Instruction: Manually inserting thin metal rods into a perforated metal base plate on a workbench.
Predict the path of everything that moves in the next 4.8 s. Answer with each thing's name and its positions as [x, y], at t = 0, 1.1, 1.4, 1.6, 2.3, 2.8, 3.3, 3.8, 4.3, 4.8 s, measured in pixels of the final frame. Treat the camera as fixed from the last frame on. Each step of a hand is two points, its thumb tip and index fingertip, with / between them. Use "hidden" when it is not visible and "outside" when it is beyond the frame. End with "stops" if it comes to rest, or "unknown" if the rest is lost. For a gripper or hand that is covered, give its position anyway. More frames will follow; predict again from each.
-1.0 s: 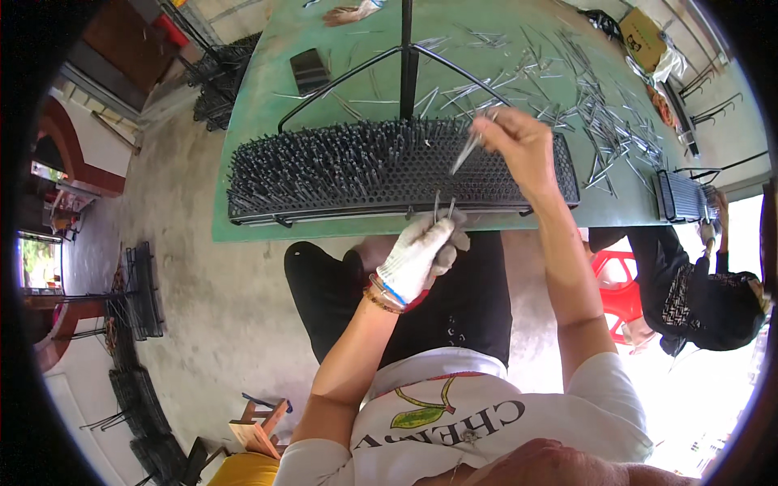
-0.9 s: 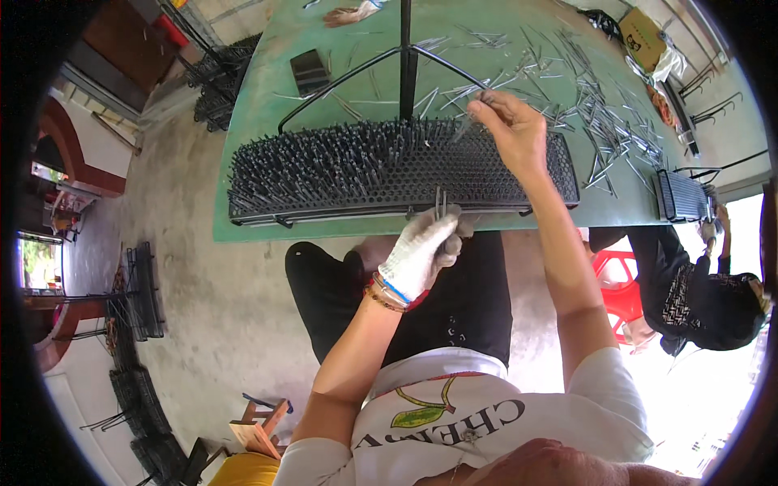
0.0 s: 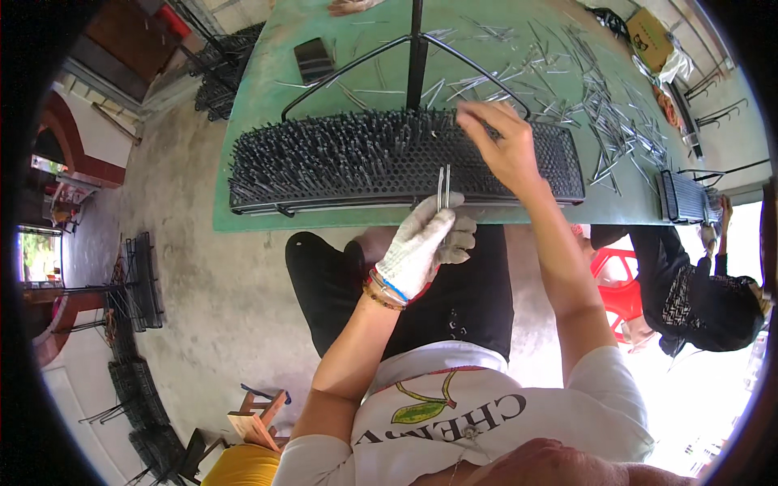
pair of thin metal rods: [444, 190] [445, 121] [445, 121] [447, 123] hidden hidden hidden hidden hidden hidden
left hand: [448, 217]/[460, 206] [456, 228]/[461, 216] stops
right hand: [464, 123]/[464, 105] [455, 102]/[457, 95] [452, 104]/[455, 99] [452, 109]/[455, 102] [465, 112]/[455, 99] [459, 107]/[458, 99] [468, 108]/[468, 101] [520, 160]/[519, 148] [601, 184]/[602, 176] [589, 179]/[594, 169]

